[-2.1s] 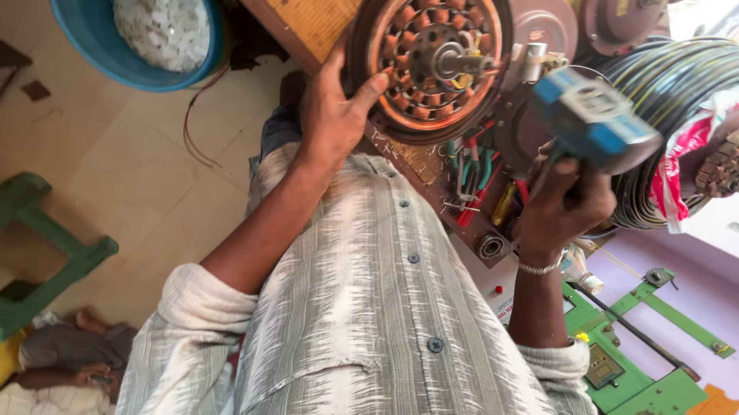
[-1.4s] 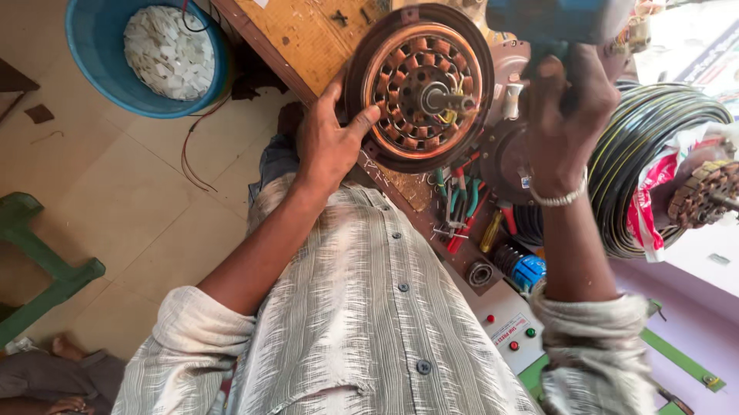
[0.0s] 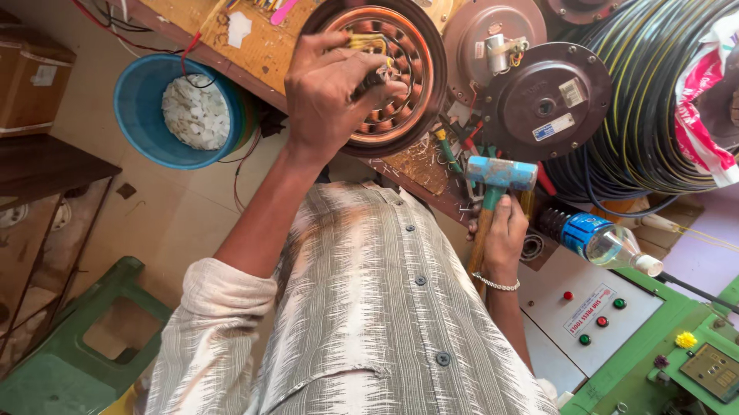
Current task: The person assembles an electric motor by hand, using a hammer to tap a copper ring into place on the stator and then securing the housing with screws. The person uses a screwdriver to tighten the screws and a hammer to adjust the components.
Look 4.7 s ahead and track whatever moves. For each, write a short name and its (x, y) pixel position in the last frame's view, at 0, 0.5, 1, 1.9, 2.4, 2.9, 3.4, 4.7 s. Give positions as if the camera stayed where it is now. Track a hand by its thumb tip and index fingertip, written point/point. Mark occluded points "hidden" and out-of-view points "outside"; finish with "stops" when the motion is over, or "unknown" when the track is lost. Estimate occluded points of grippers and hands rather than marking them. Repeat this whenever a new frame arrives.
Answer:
blue-headed hammer with wooden handle: (498, 184) (461, 200) (472, 209) (564, 210) (504, 185) (475, 185) (438, 148) (453, 206)
motor body with copper-wound stator: (372, 76) (377, 89) (373, 80) (391, 95) (387, 97) (391, 101) (396, 94) (400, 100)
left hand: (402, 90)/(382, 64) (392, 97)/(401, 74) (399, 86)/(378, 57) (373, 166)/(383, 44) (377, 174)/(386, 52) (384, 167)/(386, 52) (386, 159)/(384, 49) (398, 84)/(406, 60)
right hand: (505, 195)/(486, 196) (472, 209)/(453, 219) (485, 220)/(466, 222) (507, 218)/(511, 211) (487, 208)/(497, 203) (457, 194)/(462, 183) (438, 183)/(445, 162) (465, 216)/(449, 220)

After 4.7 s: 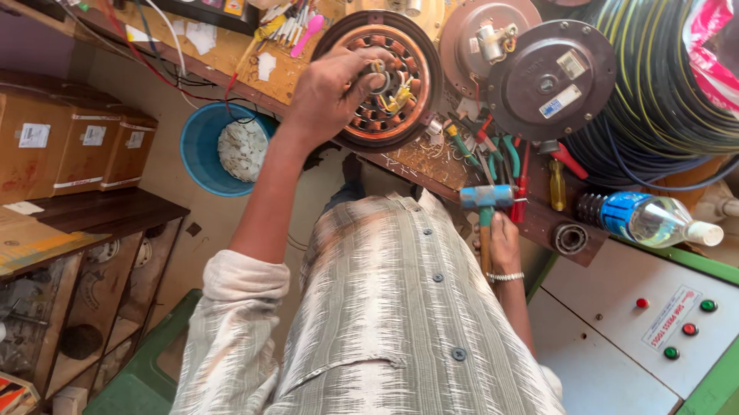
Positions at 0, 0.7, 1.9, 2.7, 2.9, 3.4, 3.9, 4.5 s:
blue-headed hammer with wooden handle: (486, 205) (472, 187) (499, 189) (516, 161) (516, 156) (499, 161) stops
motor body with copper-wound stator: (378, 81) (389, 90) (389, 90) (389, 90) (398, 109) (398, 114) (395, 109) (386, 96)
dark maroon motor cover with stickers: (551, 81) (551, 81) (551, 81) (551, 81) (551, 81) (551, 81) (572, 99) (595, 101)
left hand: (386, 76)/(391, 53) (375, 23)/(387, 36) (324, 106)/(332, 102) (350, 105)/(316, 62) (383, 126)/(340, 63) (361, 109)/(344, 81) (364, 115)/(339, 61) (336, 95)/(321, 72)
right hand: (498, 213)/(483, 218) (487, 190)/(485, 197) (508, 196)/(507, 201) (509, 179)/(530, 164) (513, 175)/(530, 163) (612, 164)/(623, 152) (601, 141)/(616, 127) (642, 150)/(667, 125)

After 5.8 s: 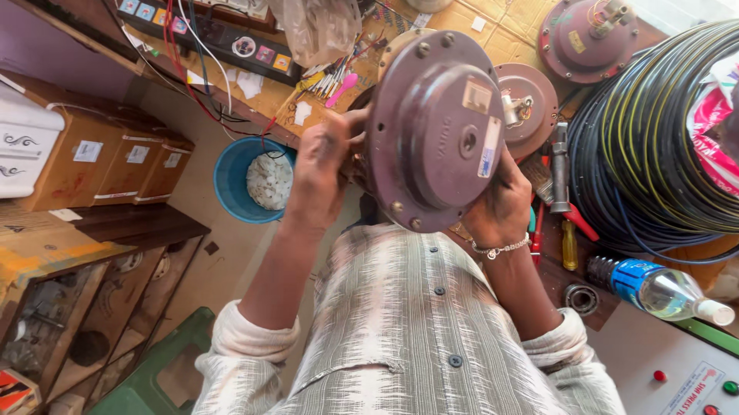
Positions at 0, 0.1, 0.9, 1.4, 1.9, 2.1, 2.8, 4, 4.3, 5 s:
motor body with copper-wound stator: (363, 144) (350, 151) hidden hidden (375, 173) (372, 181) (375, 175) hidden hidden hidden
dark maroon motor cover with stickers: (441, 131) (428, 130) (388, 142) (311, 158) (290, 188) (288, 194) (284, 193) (280, 92) (277, 99) (280, 106)
left hand: (335, 126)/(376, 118) (341, 129)/(365, 118) (312, 155)/(338, 143) (343, 182)/(333, 163) (353, 205)/(338, 172) (376, 209)/(337, 163) (365, 190)/(337, 162) (366, 187)/(350, 157) (361, 186)/(349, 160) (360, 188)/(347, 162)
right hand: (502, 147)/(476, 123) (492, 144)/(468, 121) (447, 144)/(426, 133) (435, 143)/(439, 109) (455, 123)/(457, 96) (441, 106)/(443, 83) (446, 134)/(440, 111) (459, 125)/(451, 107) (460, 126)/(446, 105) (467, 128)/(456, 109)

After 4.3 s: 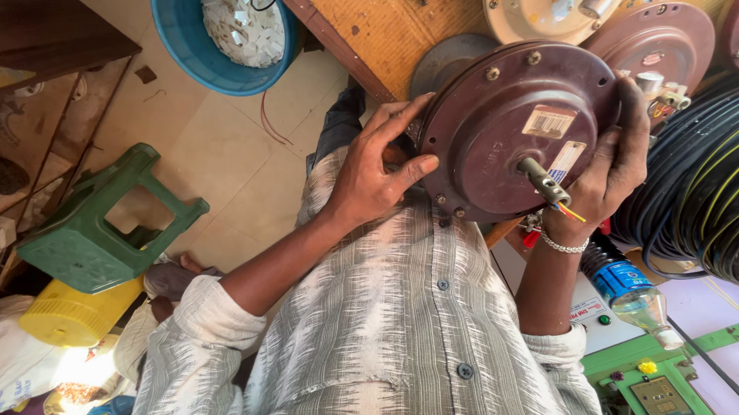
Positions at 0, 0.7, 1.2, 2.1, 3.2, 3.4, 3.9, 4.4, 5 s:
blue-headed hammer with wooden handle: (500, 232) (500, 232) (559, 198) (617, 253) (649, 243) (671, 241) (706, 228) (726, 218) (605, 186)
dark maroon motor cover with stickers: (518, 131) (520, 131) (522, 144) (524, 154) (509, 153) (512, 144) (522, 131) (523, 121) (500, 119)
left hand: (437, 163)/(425, 94) (434, 167)/(420, 95) (435, 169)/(424, 102) (439, 170)/(427, 100) (428, 177)/(421, 106) (427, 172)/(419, 101) (440, 157)/(428, 82) (434, 146)/(427, 73) (419, 137)/(414, 60)
right hand: (624, 128)/(630, 81) (640, 149)/(647, 106) (513, 212)/(576, 210) (569, 262)/(640, 237) (611, 278)/outside (643, 298)/outside (632, 266)/outside (615, 237)/outside (594, 219)/(727, 219)

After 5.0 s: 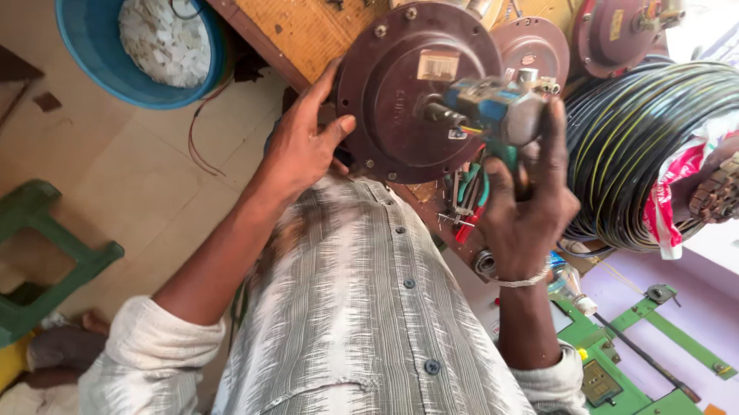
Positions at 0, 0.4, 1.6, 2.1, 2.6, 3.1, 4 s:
blue-headed hammer with wooden handle: (499, 118) (507, 123) (558, 213) (566, 219) (568, 221) (568, 226) (539, 224)
dark maroon motor cover with stickers: (418, 93) (432, 97) (451, 86) (442, 88) (436, 95) (426, 92) (424, 81)
left hand: (354, 115)/(341, 50) (371, 121)/(336, 32) (455, 94)/(461, 76) (436, 102)/(458, 78) (436, 117)/(457, 61) (425, 121)/(434, 97) (438, 101)/outside
right hand: (506, 162)/(588, 127) (503, 160)/(568, 117) (549, 236)/(601, 226) (555, 239)/(608, 229) (557, 244)/(608, 232) (558, 247)/(603, 237) (533, 245)/(576, 233)

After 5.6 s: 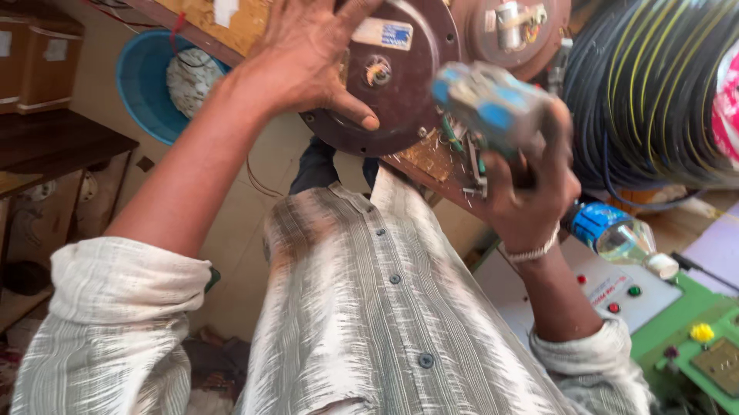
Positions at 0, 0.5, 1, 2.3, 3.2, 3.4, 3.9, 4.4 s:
blue-headed hammer with wooden handle: (494, 110) (496, 111) (579, 145) (464, 139) (531, 166) (534, 142) (515, 122) (508, 127)
dark maroon motor cover with stickers: (381, 69) (358, 36) (354, 38) (374, 44) (389, 51) (388, 44) (373, 50) (373, 59)
left hand: (363, 123)/outside (361, 80)/outside (372, 56)/(352, 22) (362, 118)/outside (398, 70)/(419, 31) (403, 61)/(402, 32) (370, 62)/(374, 38) (383, 67)/(380, 45)
right hand: (490, 155)/(543, 115) (491, 154)/(574, 96) (549, 177)/(649, 163) (452, 163)/(490, 131) (527, 183)/(571, 162) (530, 160)/(573, 135) (523, 132)/(551, 103) (527, 130)/(547, 101)

